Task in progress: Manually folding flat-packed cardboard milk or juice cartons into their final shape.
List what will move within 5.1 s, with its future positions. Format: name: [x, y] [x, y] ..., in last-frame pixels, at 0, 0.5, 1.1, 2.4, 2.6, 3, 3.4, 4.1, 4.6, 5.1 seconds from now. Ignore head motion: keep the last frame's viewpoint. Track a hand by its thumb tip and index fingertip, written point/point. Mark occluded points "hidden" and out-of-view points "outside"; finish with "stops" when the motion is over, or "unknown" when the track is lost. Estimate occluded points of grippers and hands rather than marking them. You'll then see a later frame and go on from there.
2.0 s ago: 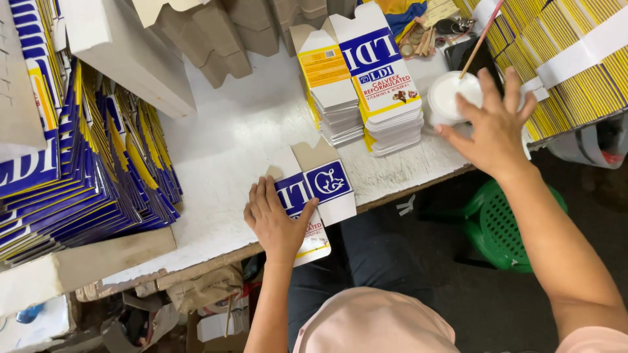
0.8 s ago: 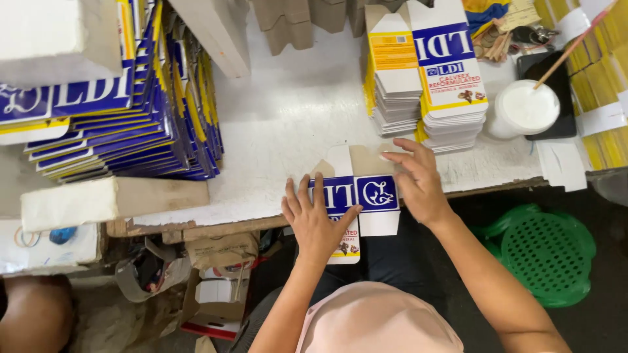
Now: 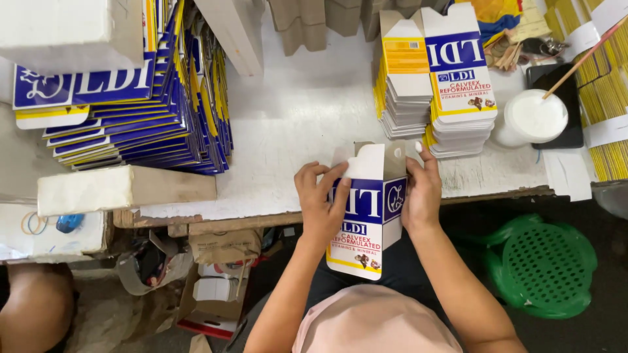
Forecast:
blue, white and yellow LDI carton: [365, 211] [361, 211] [366, 214] [345, 243] stops
blue, white and yellow LDI carton: [440, 65] [440, 65] [448, 56] [392, 197] [388, 211] [374, 221] [350, 205] [361, 194] [356, 194] [350, 195]
left hand: [347, 182]/[342, 167] [349, 187]/[327, 176] [369, 193]/[373, 173] [358, 178]/[342, 149] [356, 178]/[342, 161] [340, 177]/[336, 172] [332, 176]/[331, 165] [369, 204]/[324, 163] [367, 203]/[323, 167] [363, 200]/[316, 170]
right hand: [410, 164]/[414, 145] [377, 165]/[388, 136] [440, 100]/[509, 38] [409, 188]/[405, 133] [403, 207]/[381, 140] [393, 193]/[393, 133] [376, 169]/[383, 146] [392, 171]/[413, 125] [408, 163]/[398, 142] [363, 177]/[359, 148]

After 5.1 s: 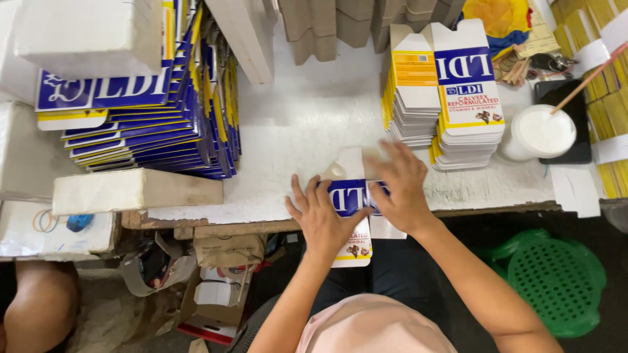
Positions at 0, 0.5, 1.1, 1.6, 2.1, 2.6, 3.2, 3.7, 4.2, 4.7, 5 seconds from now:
blue, white and yellow LDI carton: [357, 204] [363, 219] [359, 210] [359, 214] [339, 237] [339, 237] hidden hidden hidden hidden hidden
blue, white and yellow LDI carton: [448, 76] [448, 76] [448, 76] [473, 74] [390, 191] [393, 222] [356, 206] [361, 206] [359, 202] [359, 206] [375, 219]
left hand: [370, 210]/[324, 178] [334, 187]/[337, 188] [364, 200]/[375, 182] [371, 194]/[371, 176] [344, 184]/[349, 173] [352, 181]/[347, 170] [336, 196]/[322, 166] [368, 208]/[324, 174] [367, 206]/[324, 177] [356, 203]/[323, 185] [349, 187]/[353, 186]
right hand: [371, 186]/[368, 158] [392, 174]/[391, 150] [423, 130]/[455, 97] [475, 107]/[552, 63] [415, 210]/[445, 135] [407, 198]/[396, 140] [377, 172]/[389, 151] [405, 179]/[414, 138] [383, 178]/[380, 151] [379, 181]/[393, 148] [410, 175]/[423, 147]

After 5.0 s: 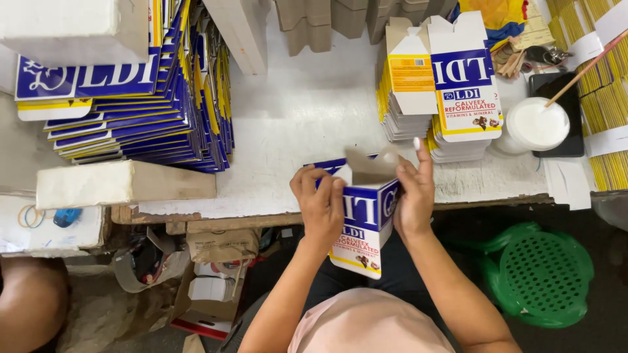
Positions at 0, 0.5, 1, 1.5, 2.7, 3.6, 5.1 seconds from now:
blue, white and yellow LDI carton: [365, 214] [340, 204] [341, 204] [321, 231] [321, 231] [321, 231] hidden
blue, white and yellow LDI carton: [446, 78] [446, 78] [443, 73] [366, 186] [384, 214] [362, 215] [352, 195]
left hand: [339, 182]/[343, 181] [320, 172]/[313, 155] [340, 193]/[357, 169] [316, 175]/[324, 160] [328, 176]/[336, 172] [312, 162]/[323, 168] [363, 204]/[315, 160]
right hand: [400, 170]/[414, 141] [363, 159]/[372, 128] [434, 124]/[502, 55] [387, 222]/[415, 155] [401, 185]/[393, 117] [379, 171]/[382, 125] [378, 185]/[411, 142]

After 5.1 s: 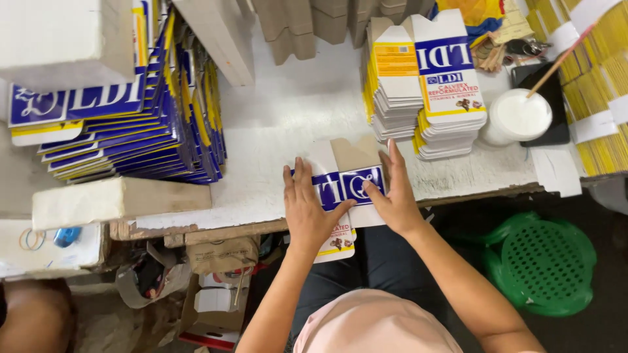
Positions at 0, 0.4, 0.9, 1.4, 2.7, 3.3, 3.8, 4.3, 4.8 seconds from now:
blue, white and yellow LDI carton: [341, 196] [349, 191] [345, 188] [338, 192] [331, 207] [327, 200] [332, 202] [309, 239] [309, 239]
blue, white and yellow LDI carton: [430, 67] [430, 67] [430, 67] [430, 67] [430, 67] [430, 67] [429, 53] [369, 182] [377, 223]
left hand: [354, 205]/[303, 165] [345, 201]/[310, 169] [342, 202]/[303, 174] [343, 200]/[300, 174] [319, 181]/[320, 177] [343, 187]/[344, 172] [344, 190]/[346, 169] [322, 183]/[326, 169] [340, 185]/[328, 170]
right hand: [366, 185]/[394, 140] [490, 143]/[522, 114] [495, 138]/[520, 120] [396, 166]/[386, 149] [385, 160]/[402, 131] [358, 155]/[360, 127] [435, 92]/[502, 38] [404, 173]/[441, 123] [376, 195]/[366, 136]

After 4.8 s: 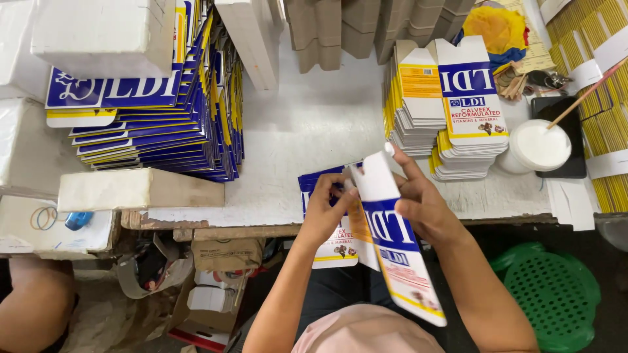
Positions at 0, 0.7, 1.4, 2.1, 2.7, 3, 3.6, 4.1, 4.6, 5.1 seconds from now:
blue, white and yellow LDI carton: [391, 235] [353, 218] [350, 231] [349, 226] [353, 206] [352, 202] [352, 203] [345, 204] [355, 223] [351, 215]
left hand: [355, 194]/[344, 178] [327, 191]/[334, 191] [343, 202]/[342, 191] [336, 198]/[337, 187] [333, 194]/[322, 169] [362, 209]/[317, 174] [361, 209]/[318, 179] [358, 208]/[319, 179] [328, 193]/[325, 195] [362, 200]/[363, 180]
right hand: [396, 206]/[388, 148] [390, 167]/[388, 135] [384, 177]/[363, 151] [374, 175]/[385, 148] [372, 171]/[384, 144] [379, 190]/[406, 141] [404, 173]/[397, 159] [360, 189]/[354, 168] [387, 178]/[387, 154] [409, 150]/[427, 129]

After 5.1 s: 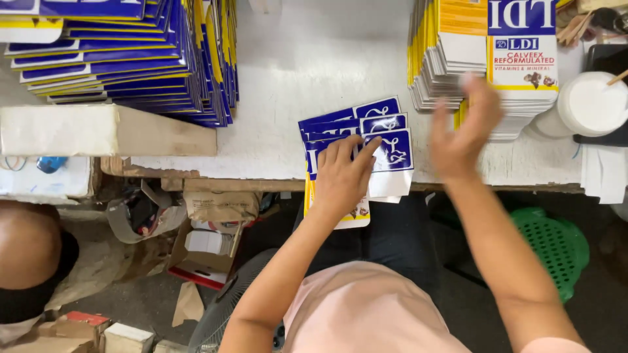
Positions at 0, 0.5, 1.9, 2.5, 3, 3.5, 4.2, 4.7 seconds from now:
blue, white and yellow LDI carton: [358, 175] [360, 171] hidden [369, 215] [369, 215] hidden hidden hidden
blue, white and yellow LDI carton: [500, 35] [543, 3] [348, 160] [360, 162] [353, 161] [367, 179] [357, 175] [361, 169]
blue, white and yellow LDI carton: hidden hidden [499, 30] [499, 30] [499, 30] [499, 30] [499, 30] [510, 2]
left hand: [372, 158]/[377, 135] [378, 156]/[375, 136] [331, 148]/[321, 121] [366, 171]/[320, 130] [368, 168]/[320, 132] [354, 163]/[327, 147] [370, 158]/[372, 147] [371, 157]/[376, 143]
right hand: [437, 102]/[466, 77] [564, 60]/[596, 29] [380, 118]/[392, 95] [412, 139]/[420, 100] [367, 151]/[359, 120] [428, 145]/[458, 112] [391, 129]/[405, 98] [507, 56]/outside

